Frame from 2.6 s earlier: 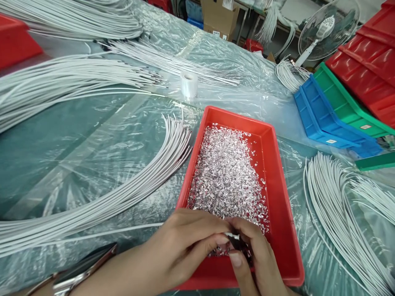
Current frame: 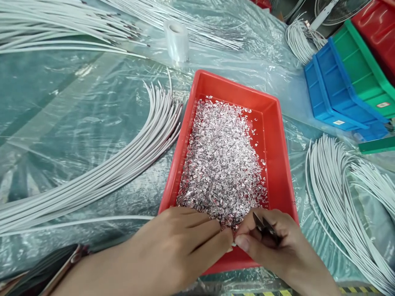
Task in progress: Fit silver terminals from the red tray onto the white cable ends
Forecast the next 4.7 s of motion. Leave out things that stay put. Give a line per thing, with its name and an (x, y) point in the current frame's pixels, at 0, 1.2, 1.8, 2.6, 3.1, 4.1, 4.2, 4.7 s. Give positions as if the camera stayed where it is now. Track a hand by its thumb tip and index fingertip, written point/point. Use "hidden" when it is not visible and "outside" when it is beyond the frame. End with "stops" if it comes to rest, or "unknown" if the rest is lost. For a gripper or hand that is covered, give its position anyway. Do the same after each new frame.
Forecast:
small dark thread snips: (267, 229) (261, 229) (284, 247) (277, 250) (277, 247) (275, 243) (275, 242) (280, 240)
white cable: (99, 220) (108, 219) (94, 224) (89, 228) (90, 229) stops
left hand: (220, 241)/(223, 249) (212, 253)/(229, 244) (220, 226)/(222, 236) (218, 225)/(224, 241) (220, 224)/(219, 241) (219, 222)/(224, 229) (220, 221)/(226, 226) (216, 219)/(227, 218)
right hand: (234, 236)/(243, 252) (232, 262)/(249, 259) (239, 234)/(244, 225) (239, 223)/(234, 232) (236, 226)/(236, 234) (234, 227)/(235, 236) (234, 227)/(235, 237) (239, 227)/(241, 232)

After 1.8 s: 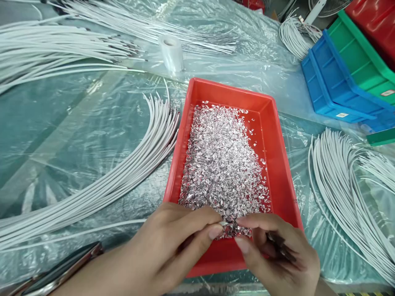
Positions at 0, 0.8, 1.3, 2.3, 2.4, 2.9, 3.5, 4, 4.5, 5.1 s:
small dark thread snips: (279, 245) (271, 248) (272, 246) (269, 241) (269, 241) (275, 239) (317, 200) (301, 188) (291, 180) (291, 185)
white cable: (99, 228) (95, 231) (96, 232) (93, 235) (93, 235) (93, 234) (19, 275) hidden hidden hidden
left hand: (216, 227)/(219, 236) (214, 225)/(221, 241) (216, 225)/(216, 241) (216, 222)/(221, 230) (216, 222)/(223, 226) (212, 220)/(224, 218) (209, 234)/(213, 262) unknown
right hand: (235, 234)/(239, 225) (235, 223)/(230, 232) (233, 226)/(231, 234) (231, 227)/(230, 235) (231, 227)/(230, 236) (236, 227)/(237, 232) (289, 186)/(298, 207) unknown

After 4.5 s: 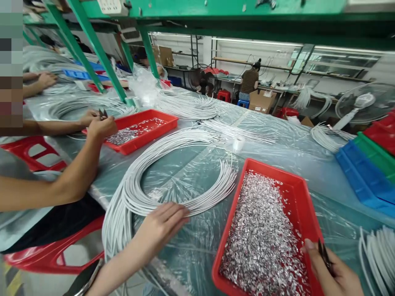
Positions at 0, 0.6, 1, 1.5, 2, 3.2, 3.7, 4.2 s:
small dark thread snips: (326, 257) (323, 258) (320, 258) (309, 260) (291, 264) (288, 271) (283, 271) (281, 267)
white cable: hidden (194, 202) (194, 220) (202, 232) (205, 230) (210, 228) (211, 230) (208, 233)
left hand: (188, 222)/(191, 223) (195, 203)/(194, 208) (260, 213)/(256, 222) (282, 267)/(278, 284) (278, 253)/(278, 274) (275, 252)/(267, 279) (277, 252)/(268, 281) (276, 262)/(264, 280)
right hand: (302, 248)/(298, 241) (302, 245)/(297, 251) (303, 241)/(297, 252) (312, 263)/(290, 249) (293, 272)/(279, 251) (283, 275)/(274, 253) (280, 275)/(267, 256) (280, 268)/(267, 254)

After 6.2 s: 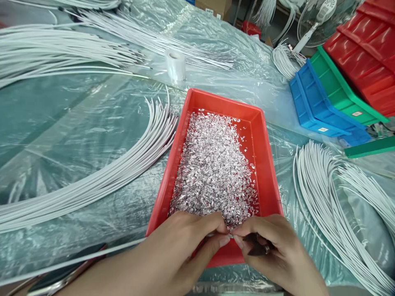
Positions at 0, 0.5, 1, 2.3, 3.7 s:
small dark thread snips: (259, 245) (249, 248) (252, 235) (252, 237) (263, 250)
white cable: (96, 254) (97, 254) (100, 255) (109, 249) (99, 247)
left hand: (221, 237)/(223, 248) (216, 244)/(223, 257) (215, 247)/(225, 256) (217, 262)/(225, 274) (226, 227)/(219, 265)
right hand: (237, 248)/(236, 246) (232, 252)/(232, 254) (236, 246)/(238, 251) (230, 258)/(237, 263) (238, 233)/(229, 226)

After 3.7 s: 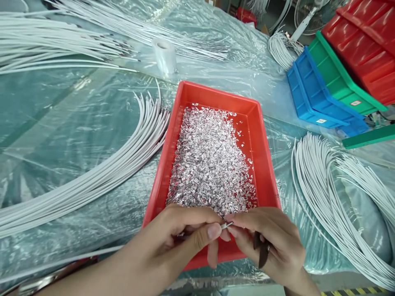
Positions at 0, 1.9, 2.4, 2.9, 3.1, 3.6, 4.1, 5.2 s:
small dark thread snips: (261, 247) (278, 202) (273, 200) (272, 208) (270, 204) (257, 214) (230, 209) (213, 219)
white cable: hidden hidden hidden (160, 134) (47, 210) (47, 224) (47, 221) (21, 235)
right hand: (236, 230)/(226, 224) (253, 200)/(259, 214) (252, 197)/(249, 208) (254, 196)/(247, 213) (251, 194)/(249, 210) (239, 206)/(244, 218) (223, 217)/(216, 201) (204, 226)/(192, 211)

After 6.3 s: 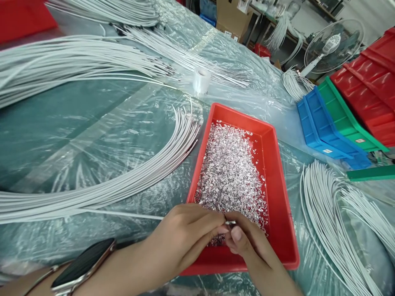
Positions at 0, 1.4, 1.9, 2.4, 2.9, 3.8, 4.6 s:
small dark thread snips: (231, 225) (261, 246) (252, 240) (252, 239) (254, 234) (259, 230) (261, 244)
white cable: (117, 214) (123, 212) (130, 214) (134, 214) (140, 215) (147, 214) (131, 218)
left hand: (224, 225)/(220, 240) (217, 231)/(218, 251) (223, 233)/(216, 253) (225, 240)/(216, 256) (226, 241)/(224, 248) (226, 237)/(230, 244) (215, 226)/(217, 249)
right hand: (233, 225)/(213, 219) (238, 237)/(233, 230) (231, 241)/(229, 245) (227, 238)/(230, 249) (229, 235)/(230, 250) (235, 227)/(235, 238) (230, 231)/(229, 231)

